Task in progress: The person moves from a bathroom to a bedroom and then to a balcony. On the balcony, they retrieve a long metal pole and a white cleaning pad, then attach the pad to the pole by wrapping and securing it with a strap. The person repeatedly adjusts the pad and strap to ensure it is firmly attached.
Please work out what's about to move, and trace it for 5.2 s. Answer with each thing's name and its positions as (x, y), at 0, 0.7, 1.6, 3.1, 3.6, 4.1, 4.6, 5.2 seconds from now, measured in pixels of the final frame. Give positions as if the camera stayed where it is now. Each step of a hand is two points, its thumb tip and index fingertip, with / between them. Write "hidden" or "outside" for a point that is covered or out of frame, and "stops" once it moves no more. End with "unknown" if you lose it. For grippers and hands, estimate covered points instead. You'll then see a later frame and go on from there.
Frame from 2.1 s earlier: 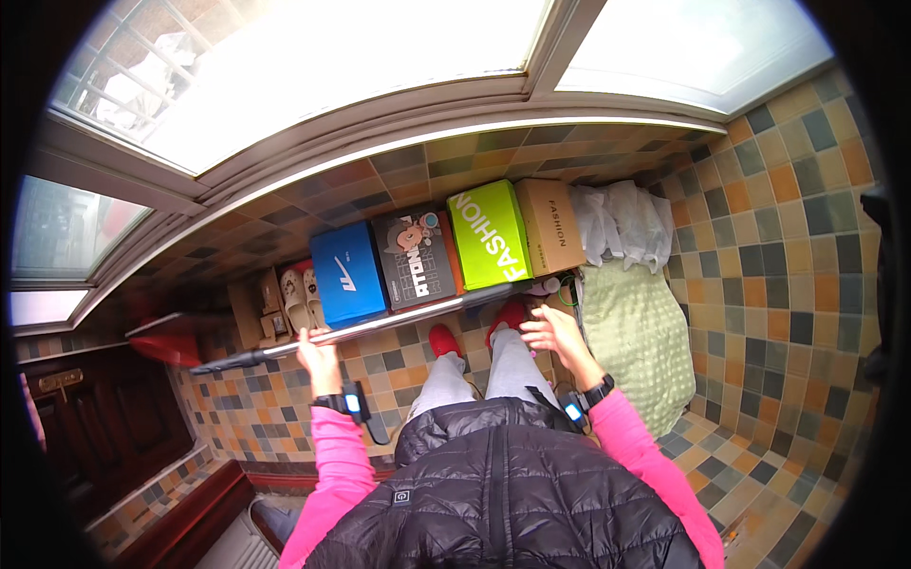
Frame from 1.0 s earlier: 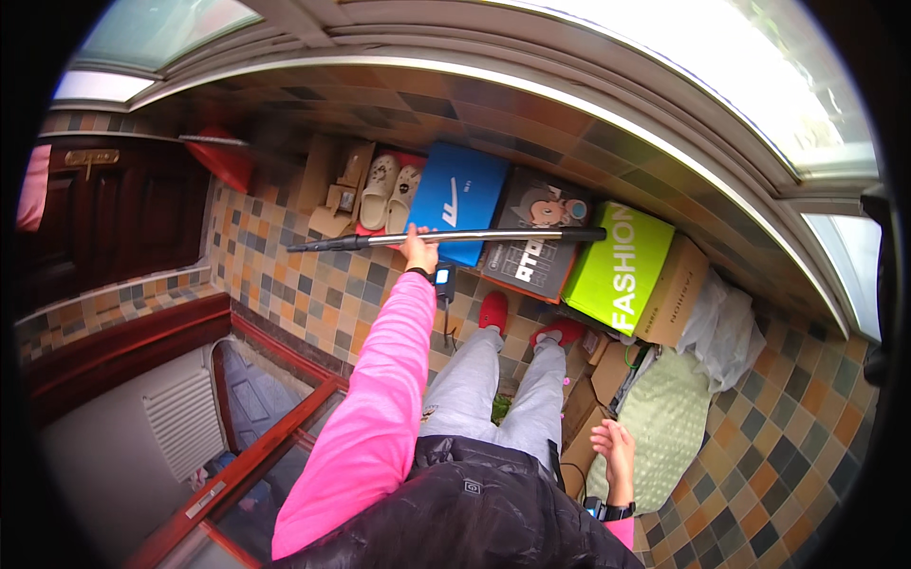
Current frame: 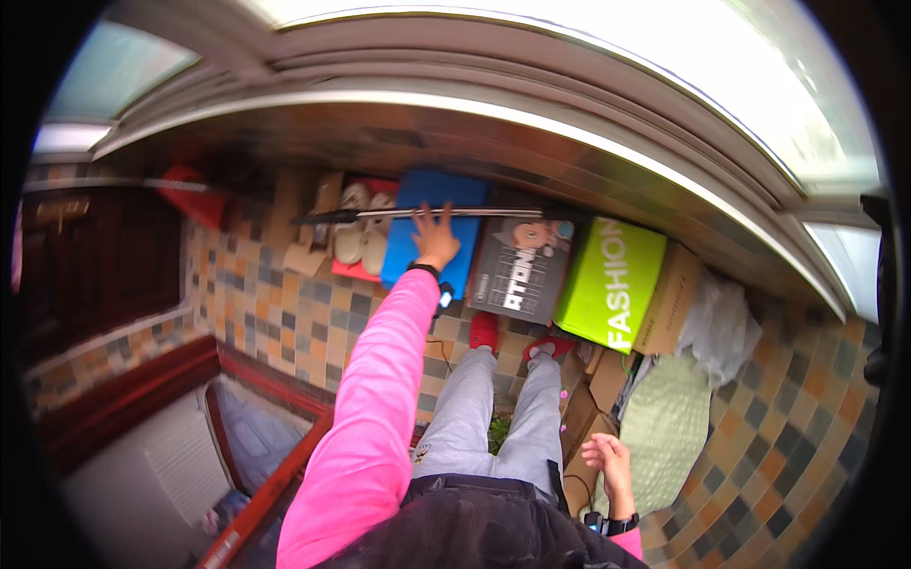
long metal pole with black ends: (427, 212) (448, 207) (491, 218) stops
silver foil bag with white lining: hidden (625, 362) (625, 362) (627, 354) (626, 351) (644, 357) (659, 363) (672, 356)
light green textured blanket: (663, 431) (663, 431) (690, 440) (734, 419) stops
left hand: (450, 242)/(447, 200) (433, 239)/(435, 198) (630, 366)/(644, 347) (650, 371)/(650, 364) (651, 369)/(651, 364) (675, 355)/(667, 336) (684, 343)/(671, 323) (691, 332)/(675, 310)
right hand: (600, 438)/(592, 437) (655, 393)/(648, 392) (683, 375)/(685, 371) (643, 360)/(640, 360) (644, 354)/(638, 356) (652, 356)/(647, 355) (677, 381)/(675, 383) (700, 375)/(699, 373)

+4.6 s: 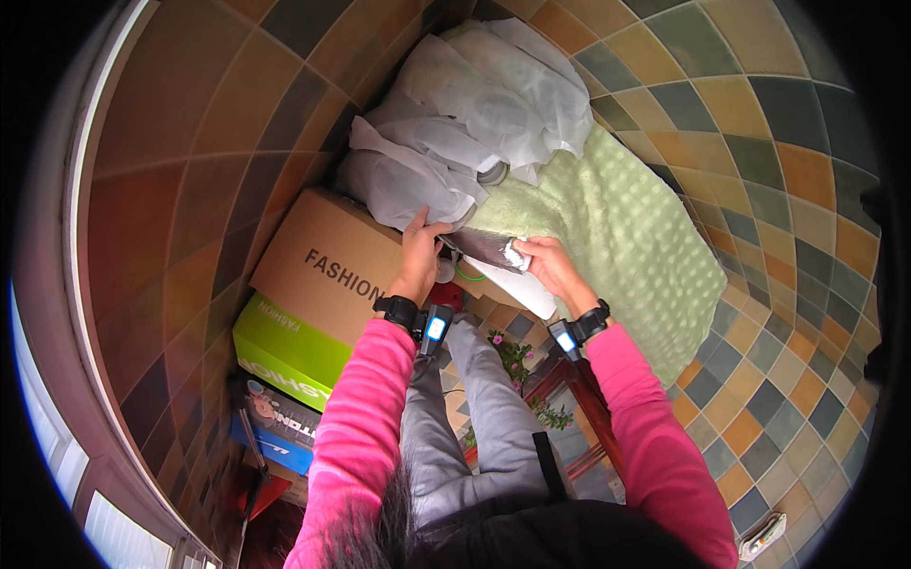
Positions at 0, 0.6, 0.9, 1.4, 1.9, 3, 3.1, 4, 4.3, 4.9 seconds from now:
silver foil bag with white lining: (481, 248) (473, 233) (462, 217) (501, 228) (513, 311) (417, 400) (417, 399) (564, 353) (589, 296) (605, 282)
black plastic T-shaped mop head: hidden hidden hidden hidden hidden (451, 245) (451, 244) (592, 253) (618, 256) (577, 245)
left hand: (450, 224)/(427, 208) (435, 206)/(410, 195) (442, 230)/(413, 206) (479, 251)/(475, 236) (483, 387)/(484, 376) (397, 521)/(375, 498) (392, 516)/(369, 491) (465, 448)/(470, 429) (493, 360)/(501, 341) (510, 272)/(503, 272)
right hand: (519, 242)/(518, 247) (520, 216)/(514, 215) (507, 192)/(497, 188) (548, 246)/(535, 229) (522, 319)/(520, 296) (489, 296)/(488, 279) (482, 290)/(480, 272) (580, 301)/(559, 294) (625, 275)/(609, 279) (624, 300)/(616, 304)

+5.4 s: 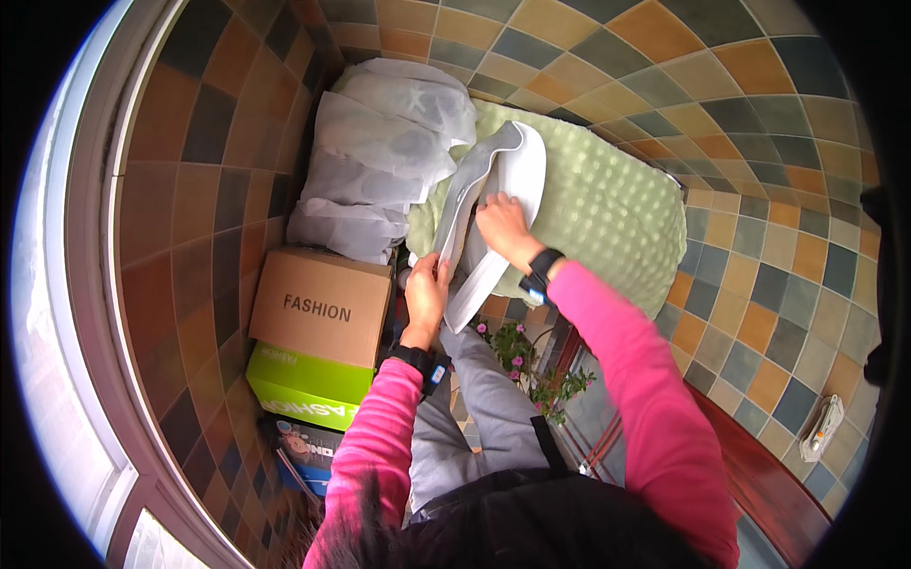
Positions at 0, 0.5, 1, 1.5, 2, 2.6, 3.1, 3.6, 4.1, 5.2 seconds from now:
silver foil bag with white lining: (484, 220) (472, 235) (478, 227) stops
black plastic T-shaped mop head: (488, 217) (480, 224) (494, 219) (512, 222) (531, 233) (534, 271) (551, 259) (559, 302) outside outside
white cleaning pad with yellow trim: (457, 228) (446, 232) (455, 210) (457, 211) (426, 228) (301, 348) (349, 342) (355, 465) outside outside
left hand: (445, 263)/(437, 256) (414, 294)/(398, 267) (430, 261)/(420, 238) (436, 252)/(427, 238) (414, 291)/(396, 283) (345, 423)/(322, 400) (382, 426)/(365, 407) (392, 535)/(378, 522) outside outside
right hand: (485, 218)/(483, 213) (516, 213)/(509, 201) (541, 209)/(532, 196) (569, 217)/(559, 204) (600, 226)/(589, 216) (596, 265)/(586, 250) (617, 256)/(603, 241) (595, 404)/(562, 359) outside (449, 255)/(450, 246)

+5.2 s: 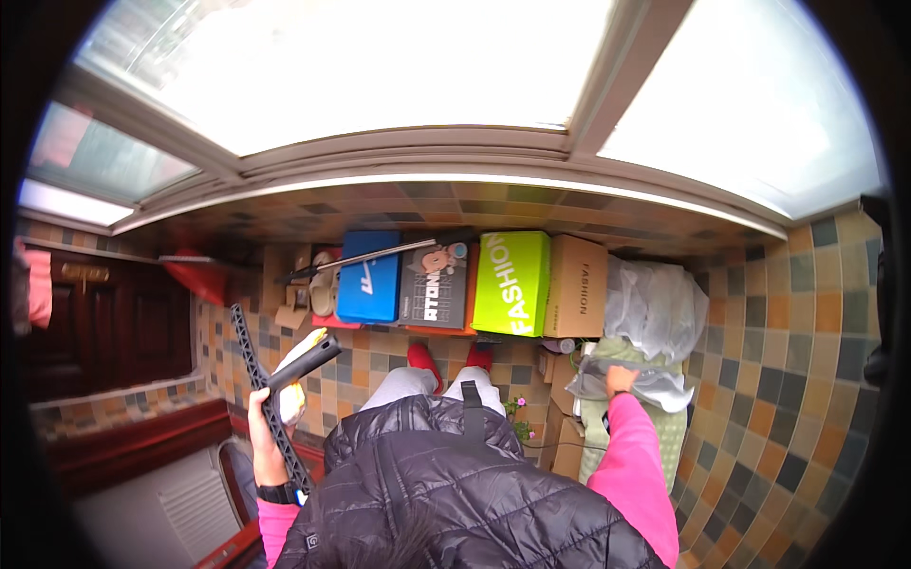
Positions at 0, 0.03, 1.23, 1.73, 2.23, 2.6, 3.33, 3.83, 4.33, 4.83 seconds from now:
black plastic T-shaped mop head: (269, 388) (268, 390) (187, 381) (168, 295) (152, 328) (138, 335) (143, 305) (154, 303) (166, 304) (167, 302)
white cleaning pad with yellow trim: (295, 373) (293, 375) (183, 364) (162, 377) (153, 373) (140, 365) (153, 333) (163, 340) (168, 336) (173, 340)
left hand: (262, 388)/(281, 376) (263, 391)/(282, 378) (185, 386)/(192, 370) (153, 400)/(160, 388) (137, 387)/(145, 373) (118, 370)/(123, 360) (151, 341)/(153, 330) (159, 336)/(159, 339) stops
right hand: (612, 369)/(613, 369) (617, 371)/(617, 375) (179, 347)/(153, 339) (180, 322)/(184, 320) (165, 356)/(167, 350) (151, 365)/(155, 357) (154, 335)/(160, 335) (161, 334)/(166, 317) (172, 329)/(176, 321) (171, 324)/(176, 316)

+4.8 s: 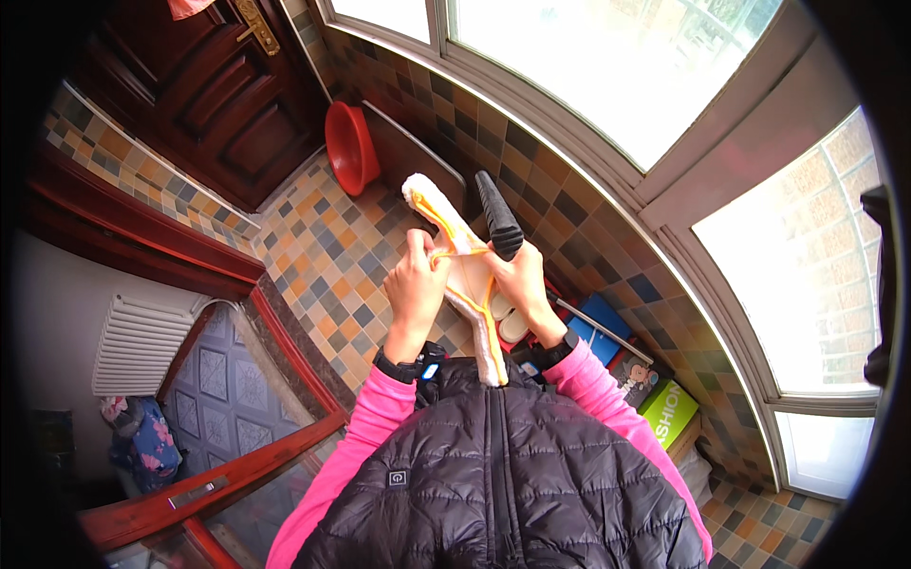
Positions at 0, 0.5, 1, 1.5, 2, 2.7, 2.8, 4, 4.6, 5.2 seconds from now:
black plastic T-shaped mop head: (500, 225) (492, 216) (531, 205) (481, 242) (491, 229) (560, 234) (544, 241) (537, 268) (500, 272) (498, 267)
white cleaning pad with yellow trim: (465, 270) (461, 272) (478, 246) (450, 238) (442, 239) (439, 237) (446, 233) (481, 258) (479, 245) (490, 232)
left hand: (440, 252)/(425, 243) (443, 238)/(435, 215) (471, 276)/(448, 234) (444, 269)/(436, 256) (449, 278)/(430, 251) (440, 265)/(422, 240) (442, 268)/(426, 239) (465, 291)/(454, 264) (480, 260)/(474, 228) (474, 248)/(470, 214)
right hand: (484, 253)/(490, 248) (481, 258)/(480, 251) (503, 243)/(505, 237) (466, 278)/(484, 262) (468, 269)/(479, 255) (578, 270)/(544, 262) (566, 272)/(532, 270) (537, 292)/(524, 307) (493, 306)/(498, 313) (482, 313)/(496, 308)

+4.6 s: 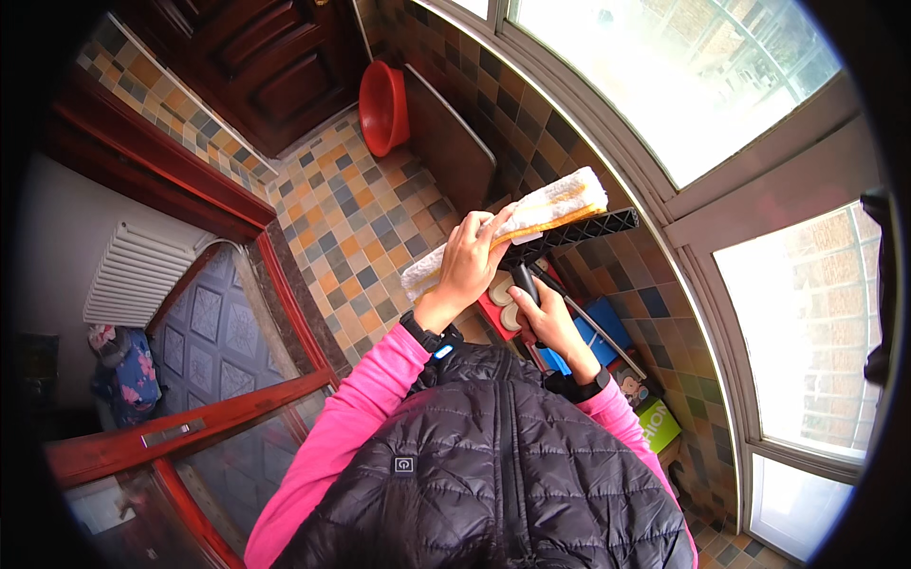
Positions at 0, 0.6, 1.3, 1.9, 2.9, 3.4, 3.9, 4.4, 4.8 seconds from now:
black plastic T-shaped mop head: (524, 256) (523, 250) (501, 248) (499, 243) (491, 238) (477, 237) (487, 226) (478, 254) (478, 266)
white cleaning pad with yellow trim: (510, 225) (526, 212) (517, 216) (520, 213) (505, 211) (490, 203) (501, 198) (472, 226) (471, 246)
left hand: (507, 239)/(508, 206) (506, 225)/(511, 191) (501, 215)/(508, 188) (493, 209)/(490, 204) (471, 223)/(468, 199) (474, 207)/(464, 177) (497, 248)/(462, 183) (492, 268)/(476, 189) (471, 242)/(464, 184)
right hand: (511, 288)/(514, 297) (499, 294)/(512, 292) (492, 304)/(507, 300) (510, 295)/(523, 277) (519, 276)/(528, 253) (494, 278)/(504, 257) (483, 275)/(487, 257) (485, 307)/(477, 284) (493, 314)/(487, 299)

